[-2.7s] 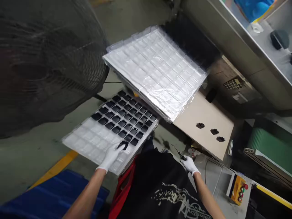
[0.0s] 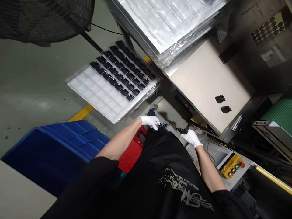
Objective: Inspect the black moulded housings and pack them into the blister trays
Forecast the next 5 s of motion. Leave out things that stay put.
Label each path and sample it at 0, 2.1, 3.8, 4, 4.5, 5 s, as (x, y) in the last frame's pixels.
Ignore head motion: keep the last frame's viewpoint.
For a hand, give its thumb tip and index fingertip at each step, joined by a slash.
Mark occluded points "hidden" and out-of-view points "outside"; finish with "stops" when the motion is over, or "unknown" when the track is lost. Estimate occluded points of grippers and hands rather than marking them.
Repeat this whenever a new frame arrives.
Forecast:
air blow gun: (182, 131) (213, 139) hidden hidden hidden hidden
black moulded housing: hidden outside outside outside outside (279, 194)
left hand: (159, 129)/(159, 125) (146, 104)/(142, 104) (245, 108)/(238, 100) (278, 120)/(273, 110) outside outside
right hand: (180, 135)/(184, 137) (213, 138)/(213, 138) outside outside outside (283, 193)/(271, 180)

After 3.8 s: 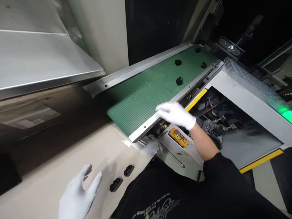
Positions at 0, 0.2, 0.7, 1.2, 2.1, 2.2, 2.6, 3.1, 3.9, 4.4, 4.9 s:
black moulded housing: (179, 81) (179, 80) (180, 78) (187, 126) outside outside outside outside outside outside outside
black moulded housing: (178, 62) (178, 62) (178, 62) (180, 58) outside outside hidden outside outside outside outside
left hand: (102, 172)/(94, 163) (118, 148)/(110, 138) (173, 73)/(169, 68) (182, 65)/(181, 64) outside outside outside outside outside outside outside
right hand: (157, 112)/(157, 113) (175, 84)/(177, 80) (181, 79)/(178, 77) (186, 124)/(180, 124) outside outside outside outside/(47, 217) outside outside outside

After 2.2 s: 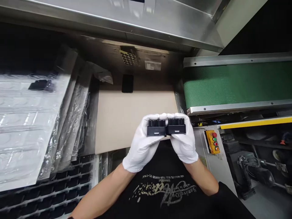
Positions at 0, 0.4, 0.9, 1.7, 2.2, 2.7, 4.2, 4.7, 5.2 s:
black moulded housing: (176, 127) (178, 130) (170, 117) (167, 122) (168, 123) (168, 120) (163, 118) (165, 123) (166, 126)
black moulded housing: (156, 128) (157, 128) (151, 114) (147, 120) (147, 119) (146, 118) (153, 116) (144, 121) (145, 123)
left hand: (168, 134)/(158, 118) (165, 134)/(157, 118) (159, 120)/(156, 107) (155, 125)/(150, 112) (157, 124)/(152, 111) (154, 124)/(151, 109) (156, 121)/(158, 101) (157, 129)/(147, 101) (157, 132)/(147, 104)
right hand: (171, 131)/(178, 116) (168, 134)/(179, 120) (164, 119)/(172, 110) (159, 126)/(170, 113) (160, 125)/(171, 113) (159, 121)/(167, 108) (161, 124)/(167, 107) (155, 126)/(172, 106) (158, 127)/(174, 107)

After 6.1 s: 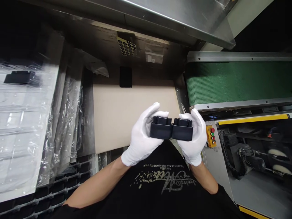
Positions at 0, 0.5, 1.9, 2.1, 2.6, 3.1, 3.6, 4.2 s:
black moulded housing: (182, 130) (181, 129) (171, 125) (171, 126) (171, 121) (177, 129) (175, 134) (169, 133)
black moulded housing: (161, 128) (160, 127) (162, 125) (161, 126) (148, 120) (155, 131) (152, 134) (151, 134)
left hand: (175, 137)/(159, 105) (173, 135)/(157, 105) (163, 125)/(160, 107) (162, 126)/(161, 108) (150, 114)/(152, 117) (165, 135)/(162, 127) (165, 141)/(164, 129) (163, 139)/(162, 129)
right hand: (173, 129)/(191, 110) (172, 129)/(188, 109) (173, 126)/(169, 110) (173, 126)/(168, 113) (173, 118)/(169, 117) (166, 132)/(167, 124) (162, 141)/(164, 131) (159, 140)/(159, 132)

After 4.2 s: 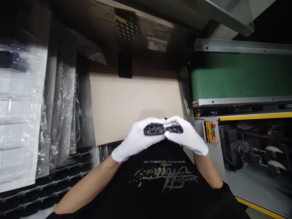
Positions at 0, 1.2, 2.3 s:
black moulded housing: (174, 129) (171, 112) hidden
left hand: (168, 135)/(166, 124) (158, 124)/(161, 116) (164, 128)/(173, 117)
right hand: (163, 136)/(163, 127) (174, 113)/(173, 113) (176, 138)/(161, 136)

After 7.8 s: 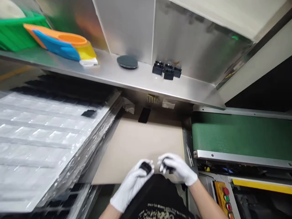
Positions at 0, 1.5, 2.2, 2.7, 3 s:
black moulded housing: (146, 167) (169, 169) (167, 174) (165, 173) (164, 170)
black moulded housing: (168, 164) (187, 169) (185, 178) (183, 177) (181, 174)
left hand: (149, 174)/(149, 164) (176, 179)/(174, 160) (175, 186)/(173, 163) (173, 183)/(170, 163) (172, 180)/(170, 161)
right hand: (165, 162)/(160, 161) (186, 175)/(186, 157) (179, 185)/(188, 166) (177, 181)/(184, 164) (176, 179)/(183, 161)

